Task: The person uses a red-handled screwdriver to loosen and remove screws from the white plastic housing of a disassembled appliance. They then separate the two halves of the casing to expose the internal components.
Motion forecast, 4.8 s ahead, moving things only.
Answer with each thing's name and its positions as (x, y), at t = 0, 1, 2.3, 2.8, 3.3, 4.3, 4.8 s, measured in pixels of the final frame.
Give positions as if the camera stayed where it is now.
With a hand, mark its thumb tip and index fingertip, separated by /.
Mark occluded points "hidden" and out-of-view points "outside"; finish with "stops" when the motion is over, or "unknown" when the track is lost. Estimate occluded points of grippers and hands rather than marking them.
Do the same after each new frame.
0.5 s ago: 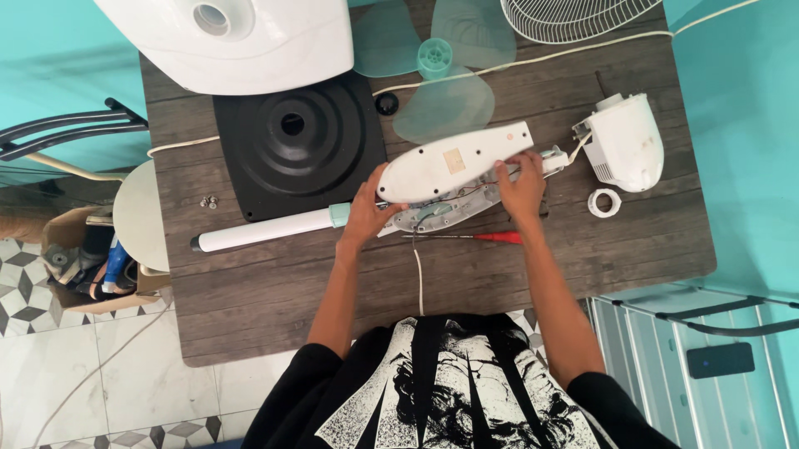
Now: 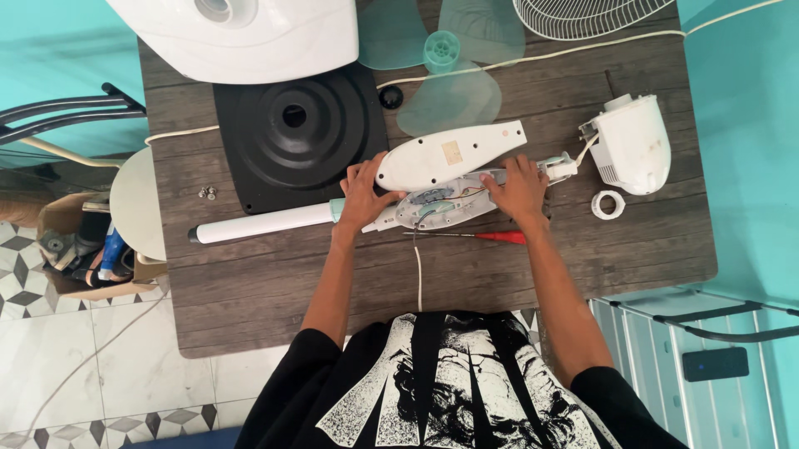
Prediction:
white plastic back cover with screw holes: (449, 155) (446, 165) (467, 160) stops
white fan housing with mint control panel: (462, 200) (467, 205) (471, 212) (480, 206) (491, 208) stops
red-handled screwdriver: (483, 236) (483, 236) (483, 236) (483, 236) (483, 236) (487, 237) (556, 240)
dark olive cloth: hidden hidden hidden hidden (568, 230) (621, 266) (621, 266)
left hand: (408, 199)/(388, 154) (405, 200)/(388, 161) (419, 199)/(409, 180) (427, 241)/(410, 222) (437, 245)/(416, 212) (438, 251)/(409, 221) (434, 255)/(409, 219)
right hand: (484, 179)/(502, 169) (482, 200)/(510, 180) (482, 200)/(506, 174) (507, 208)/(545, 190) (550, 232)/(560, 222) (524, 253)/(516, 238) (600, 253)/(590, 237)

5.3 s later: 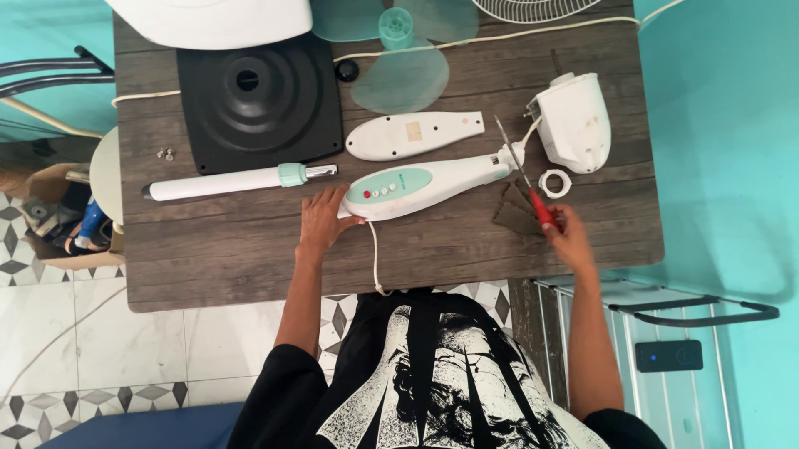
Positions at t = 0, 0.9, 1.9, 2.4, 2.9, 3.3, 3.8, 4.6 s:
red-handled screwdriver: (533, 195) (440, 183) (445, 173) (430, 160) (424, 162) stops
left hand: (364, 223)/(346, 186) (365, 221)/(352, 188) (350, 224)/(340, 200) (348, 224)/(340, 200) (347, 222)/(340, 196) (345, 223)/(339, 196) (337, 217)/(336, 192) (337, 216)/(336, 190)
right hand: (545, 226)/(549, 208) (453, 204)/(464, 167) (451, 189)/(458, 172) (451, 167)/(445, 152) (443, 164)/(432, 152) (441, 161)/(439, 148) (457, 169)/(467, 154) (452, 184)/(464, 174)

